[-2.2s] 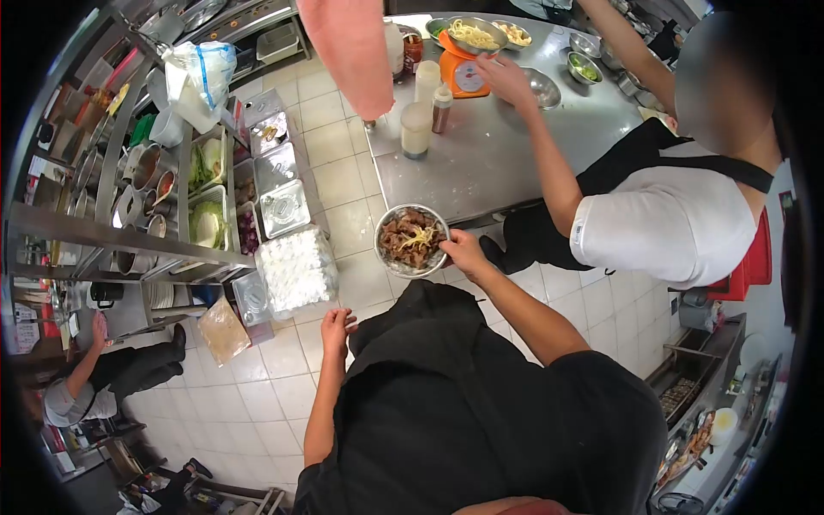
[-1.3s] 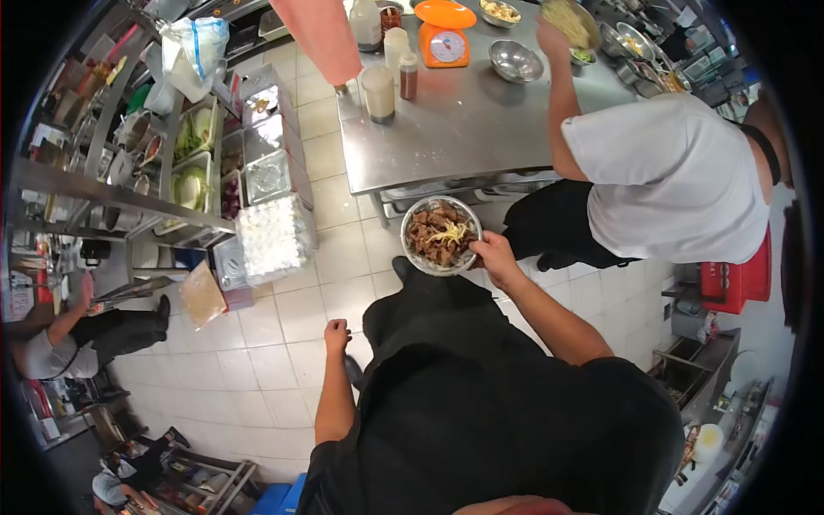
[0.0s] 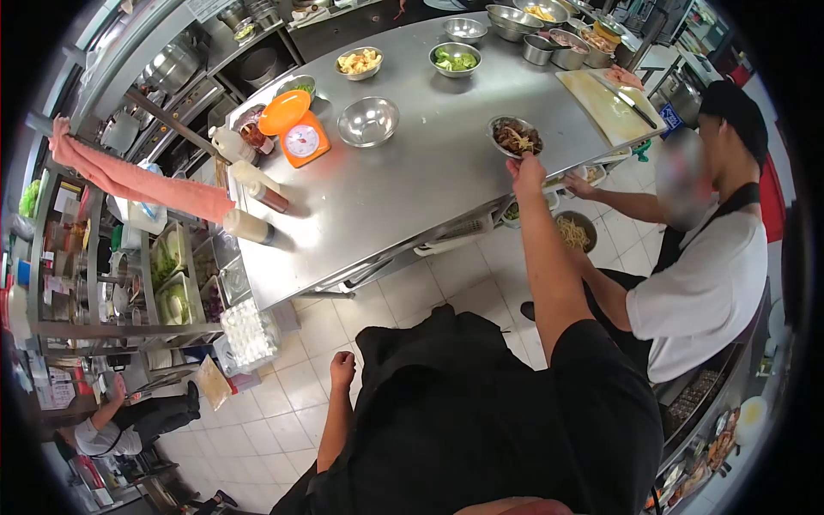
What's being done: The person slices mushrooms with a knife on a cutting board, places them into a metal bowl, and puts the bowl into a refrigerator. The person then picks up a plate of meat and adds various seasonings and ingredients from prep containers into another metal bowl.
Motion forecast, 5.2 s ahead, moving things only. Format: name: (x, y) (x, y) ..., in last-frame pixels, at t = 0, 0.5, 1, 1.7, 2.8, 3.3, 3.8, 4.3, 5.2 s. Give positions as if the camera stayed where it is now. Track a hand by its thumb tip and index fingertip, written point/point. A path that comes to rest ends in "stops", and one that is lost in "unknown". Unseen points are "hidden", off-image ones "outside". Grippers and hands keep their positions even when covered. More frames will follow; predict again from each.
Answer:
metal bowl of meat: (515, 136) (503, 82) (453, 47) stops
white square plate: hidden hidden hidden hidden hidden outside (424, 86) stops
left hand: (352, 355)/(353, 356) (346, 325)/(346, 328) (353, 293)/(353, 296) (370, 285)/(369, 288) unknown
right hand: (524, 151)/(521, 150) (507, 87)/(505, 89) (466, 107)/(463, 108) outside unknown

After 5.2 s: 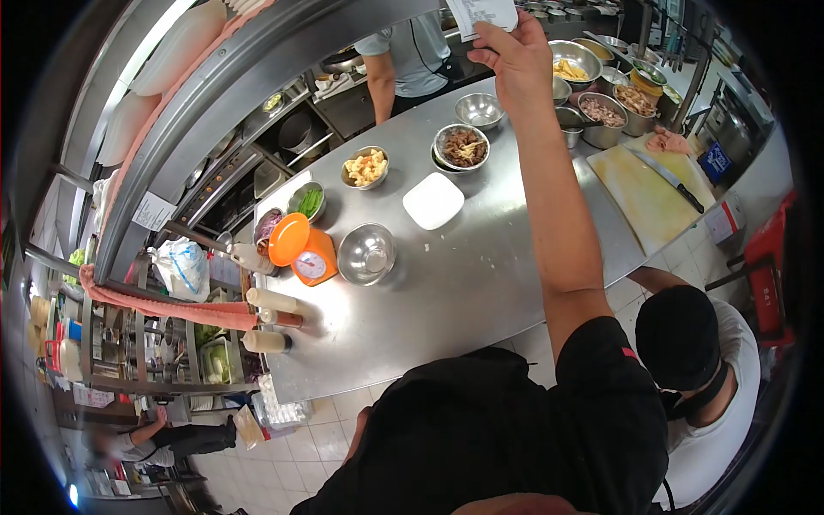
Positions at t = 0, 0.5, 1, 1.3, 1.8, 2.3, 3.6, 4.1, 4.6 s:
steel mixing bowl: (366, 254) (366, 254) (366, 254) (366, 254) (363, 255) (363, 262) (277, 416) (249, 450) (235, 442)
left hand: (379, 408)/(379, 409) (378, 403)/(379, 405) (382, 403)/(382, 404) (386, 409)/(386, 410) (387, 420)/(387, 420) (358, 408)/(360, 408) (274, 439)/(276, 443) (252, 467)/(253, 473) (235, 458)/(235, 462)
right hand: (478, 25)/(493, 8) (482, 29)/(493, 8) (457, 134)/(465, 120) (396, 236)/(407, 226) (385, 245)/(389, 230) (387, 258)/(394, 258) (278, 403)/(282, 401) (180, 402)/(179, 393) (118, 374)/(116, 370)

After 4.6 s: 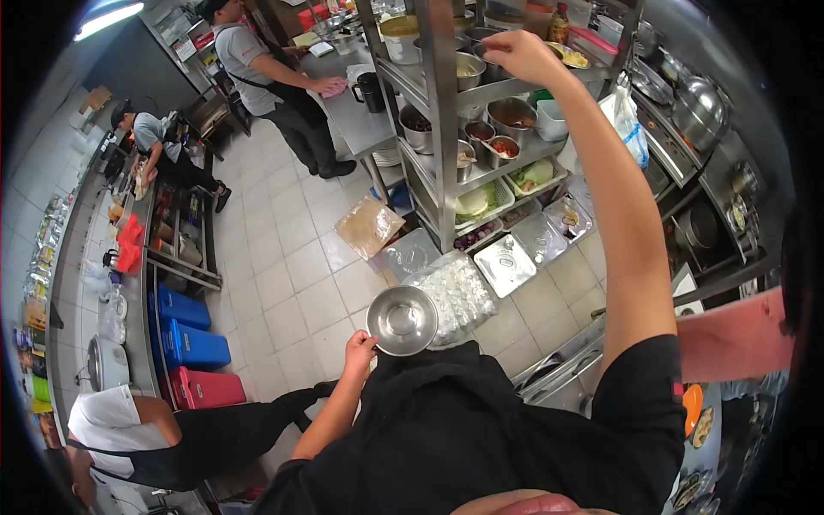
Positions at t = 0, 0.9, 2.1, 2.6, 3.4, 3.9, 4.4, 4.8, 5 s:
steel mixing bowl: (402, 321) (445, 227) (483, 203) (480, 202) (532, 180) stops
pinch of shredded ginger: hidden (459, 50) (478, 213) (474, 212) (530, 188) stops
left hand: (376, 335)/(369, 341) (420, 241)/(414, 244) (458, 216)/(450, 218) (454, 217)/(449, 220) (507, 188)/(503, 190) (502, 198)/(498, 198) (513, 192)/(509, 191) stops
right hand: (488, 56)/(486, 44) (462, 45)/(459, 44) (458, 67)/(455, 65) (484, 41)/(482, 39) (570, 102)/(568, 102) (545, 113)/(545, 117) (531, 103)/(530, 98) (553, 102)/(548, 99) (553, 105)/(550, 103)

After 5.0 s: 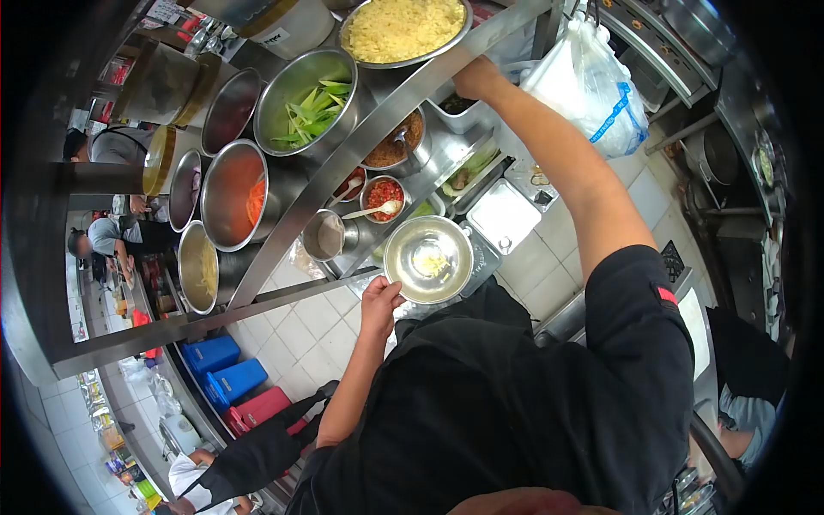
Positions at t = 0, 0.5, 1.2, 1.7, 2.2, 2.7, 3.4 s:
steel mixing bowl: (427, 259) (425, 255) (425, 242) (424, 240) (432, 228) (436, 215) (429, 232)
pinch of shredded ginger: (431, 264) (428, 260) (428, 248) (429, 245) (437, 235) (448, 225) (436, 236)
white plastic spoon: hidden hidden hidden (456, 118) (476, 106) (460, 95) (465, 124)
left hand: (397, 283)/(390, 288) (394, 280)/(388, 286) (393, 266)/(387, 271) (393, 265)/(388, 269) (400, 250)/(395, 255) (406, 240)/(399, 244) (400, 256)/(393, 261)
right hand: (460, 76)/(456, 73) (459, 76)/(456, 73) (473, 107)/(472, 100) (471, 105)/(463, 108) (497, 102)/(489, 101) (484, 109)/(483, 101) (450, 39)/(450, 36)

